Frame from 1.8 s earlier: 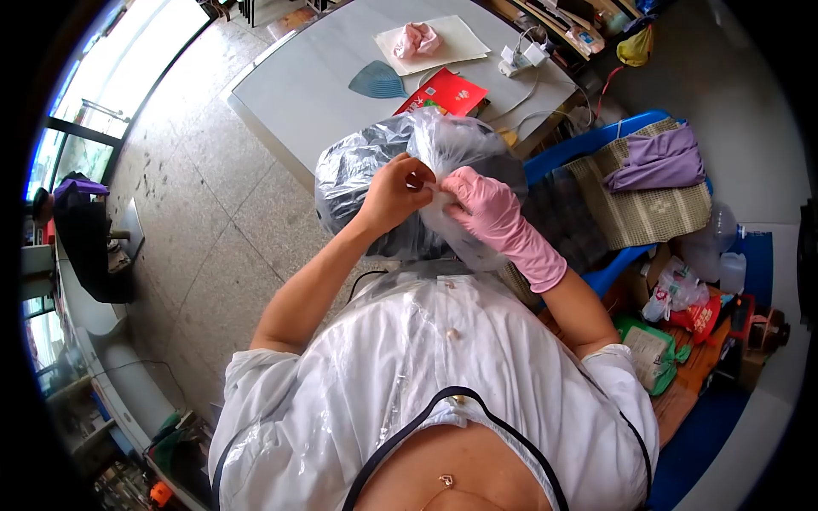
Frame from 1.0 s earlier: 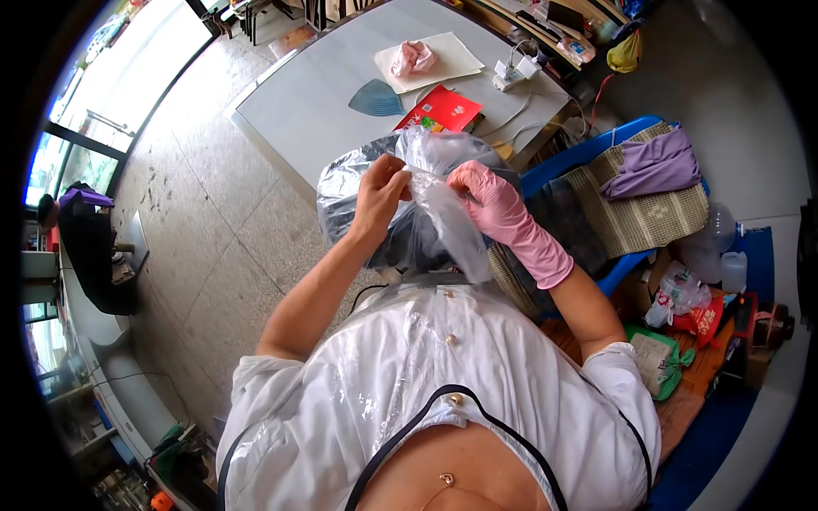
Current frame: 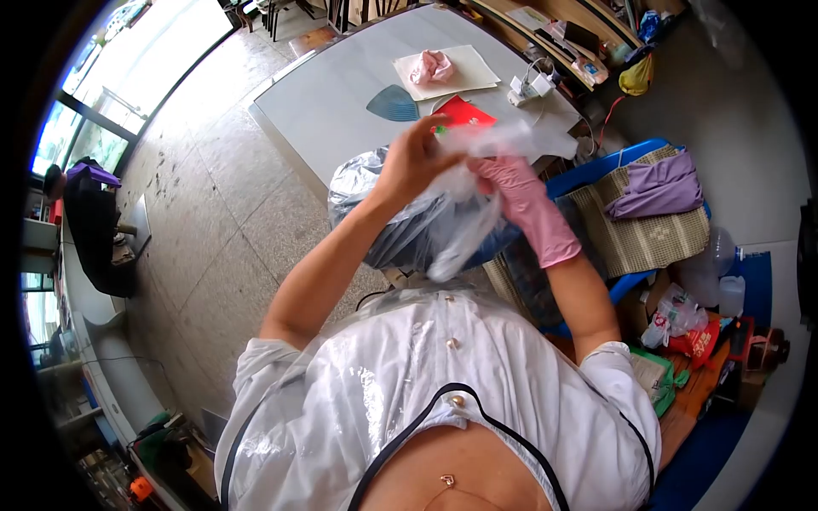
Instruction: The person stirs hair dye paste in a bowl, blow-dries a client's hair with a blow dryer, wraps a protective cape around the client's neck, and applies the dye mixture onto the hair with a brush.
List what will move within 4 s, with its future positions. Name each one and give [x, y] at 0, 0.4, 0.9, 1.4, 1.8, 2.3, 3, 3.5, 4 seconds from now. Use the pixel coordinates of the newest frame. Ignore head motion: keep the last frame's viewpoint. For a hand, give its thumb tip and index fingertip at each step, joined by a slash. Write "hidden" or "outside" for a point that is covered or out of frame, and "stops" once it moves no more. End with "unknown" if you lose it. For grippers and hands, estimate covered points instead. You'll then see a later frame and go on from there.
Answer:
large clear plastic bag with dark contents: [419, 211] [424, 206] [426, 197] [412, 193] [407, 202] [413, 195] [402, 192] stops
black plastic sheet: hidden hidden hidden hidden hidden hidden [369, 137] [412, 138] [403, 157]
left hand: [450, 154]/[437, 118] [251, 166]/[242, 156] [397, 275]/[407, 264] [383, 132]/[360, 110] [375, 183]/[380, 174] [404, 144]/[405, 138] [364, 101]/[373, 104] [399, 133]/[387, 147] [396, 153]/[387, 157]
right hand: [479, 156]/[476, 150] [525, 157]/[524, 157] [549, 107]/[544, 107] [449, 222]/[443, 215] [434, 207]/[414, 162] [428, 150]/[430, 119] [404, 138]/[397, 130] [444, 142]/[448, 138] [430, 142]/[439, 146]

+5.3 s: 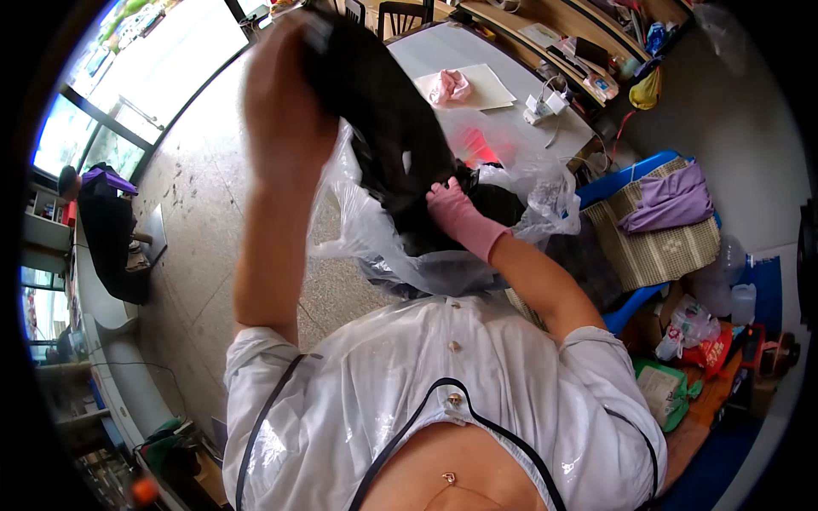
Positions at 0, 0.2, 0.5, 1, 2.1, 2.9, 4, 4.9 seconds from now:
large clear plastic bag with dark contents: [441, 224] [432, 227] [429, 223] [436, 224] [441, 218] [447, 198] [456, 219] [445, 216]
black plastic sheet: [381, 115] [284, 82] [295, 118] hidden [379, 154] stops
left hand: [285, 40]/[303, 28] [122, 33]/[139, 16] [153, 1]/[152, 8] unknown

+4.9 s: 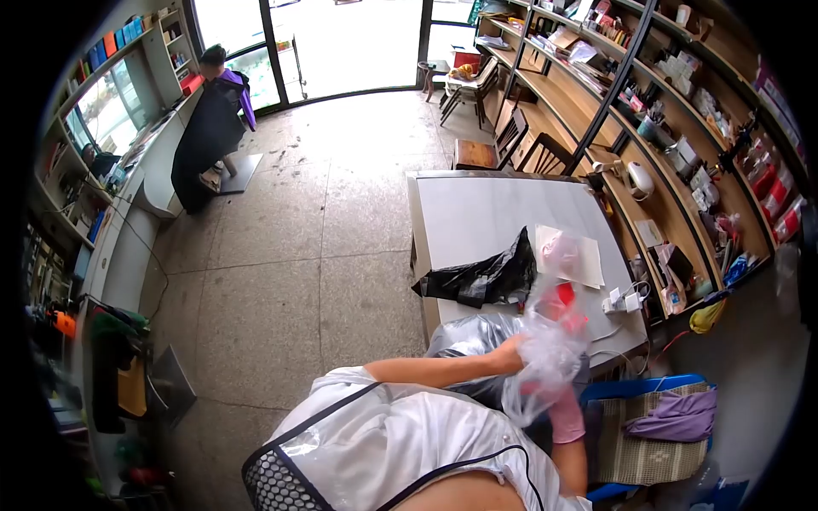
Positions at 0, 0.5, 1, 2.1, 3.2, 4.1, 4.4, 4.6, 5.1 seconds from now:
large clear plastic bag with dark contents: [505, 355] [509, 354] [508, 350] [510, 378] [497, 383] [557, 404] [567, 451] [578, 492] outside
left hand: [537, 360]/[548, 349] [522, 369]/[539, 326] [518, 385]/[535, 357] [528, 359]/[542, 341] [533, 385]/[540, 380] [568, 368]/[573, 359] [589, 417]/[594, 412] [614, 457]/[613, 455] outside
right hand: [526, 385]/[528, 362] [512, 383]/[525, 357] [506, 341]/[530, 309] [645, 395]/[641, 388] [531, 336]/[532, 329] [583, 400]/[588, 399] [615, 443]/[619, 446] [611, 474]/[620, 475] outside

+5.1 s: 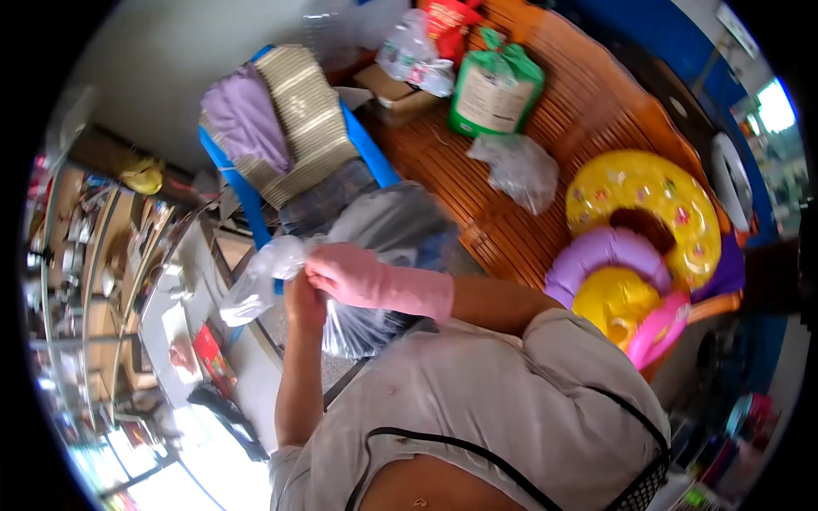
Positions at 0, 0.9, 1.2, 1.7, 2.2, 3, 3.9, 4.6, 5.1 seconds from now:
large clear plastic bag with dark contents: [377, 255] [421, 66] outside [257, 68] [263, 75] [248, 119] [272, 106] stops
small translucent plastic bag: [518, 170] [518, 170] [518, 170] hidden hidden hidden [510, 163] [377, 107] [302, 140]
left hand: [302, 256]/[311, 246] [242, 146]/[241, 141] [253, 247]/[254, 247] [281, 240]/[282, 248] [280, 212]/[280, 220] [294, 168]/[295, 174] [359, 151]/[362, 154] [374, 113]/[372, 119] [274, 130]/[271, 123]
right hand: [314, 282]/[314, 273] [356, 17]/[358, 15] outside [237, 18]/[241, 15] [232, 27]/[233, 28] [271, 61]/[268, 60] [514, 143]/[526, 162] [356, 122]/[356, 124] [286, 128]/[264, 116]

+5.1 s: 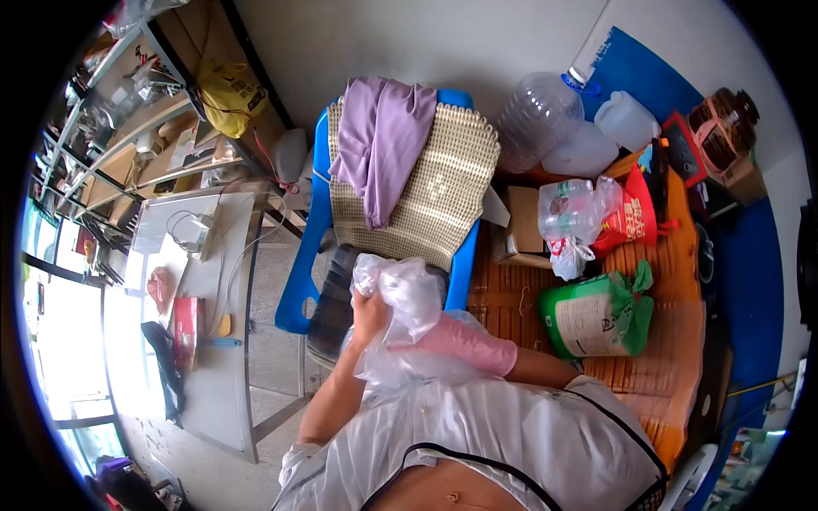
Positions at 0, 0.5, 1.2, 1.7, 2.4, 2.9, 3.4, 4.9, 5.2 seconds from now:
black plastic sheet: [166, 370] [166, 370] [166, 370] [166, 370] [166, 370] [166, 370] [166, 370] [99, 449] [102, 459]
small translucent plastic bag: [409, 319] [412, 157] hidden hidden hidden hidden hidden hidden hidden
left hand: [390, 285]/[393, 269] [393, 173]/[398, 165] [374, 223]/[362, 221] [359, 311]/[358, 312] outside unknown
right hand: [403, 351]/[391, 283] [406, 166]/[388, 153] [456, 112]/[446, 100] [469, 113]/[463, 101] [496, 211]/[491, 201] [235, 395]/[231, 392] [173, 388]/[170, 377] [95, 455]/[93, 455] unknown

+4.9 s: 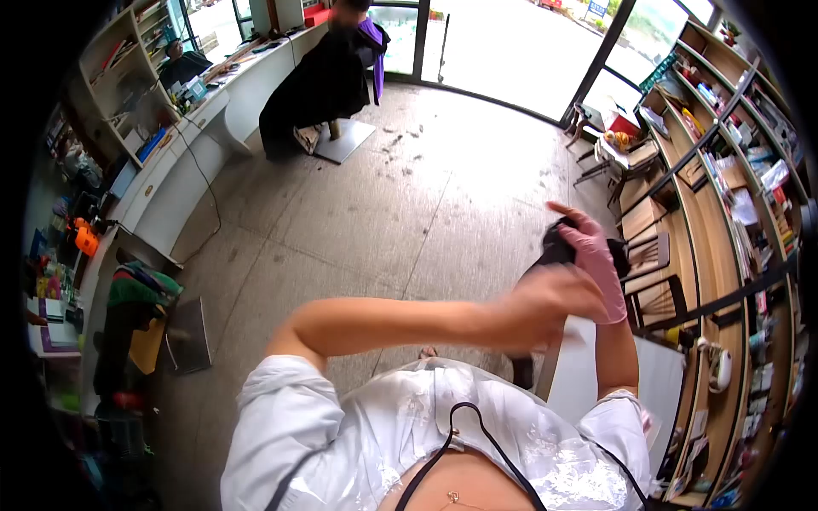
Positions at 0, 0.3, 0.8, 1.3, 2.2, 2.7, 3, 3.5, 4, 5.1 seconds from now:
black plastic sheet: [562, 255] [514, 204] [455, 90] [449, 57] [402, 22] [373, 25] [371, 26] [369, 26] [369, 25] [367, 31]
left hand: [569, 349]/[597, 316] [478, 184]/[481, 155] [436, 72]/[431, 69] [406, 56]/[405, 54] [383, 22]/[378, 21] [348, 16]/[348, 17] [353, 18]/[350, 18] [366, 28]/[360, 23] [367, 29]/[358, 24] [356, 32]/[347, 33]
right hand: [558, 232]/[553, 209] [490, 157]/[473, 147] [472, 54]/[465, 47] [462, 28]/[462, 28] [395, 9]/[392, 8] [375, 13]/[370, 10] [365, 15]/[361, 13] [359, 9]/[356, 12] [374, 21]/[362, 14] [368, 20]/[359, 21]

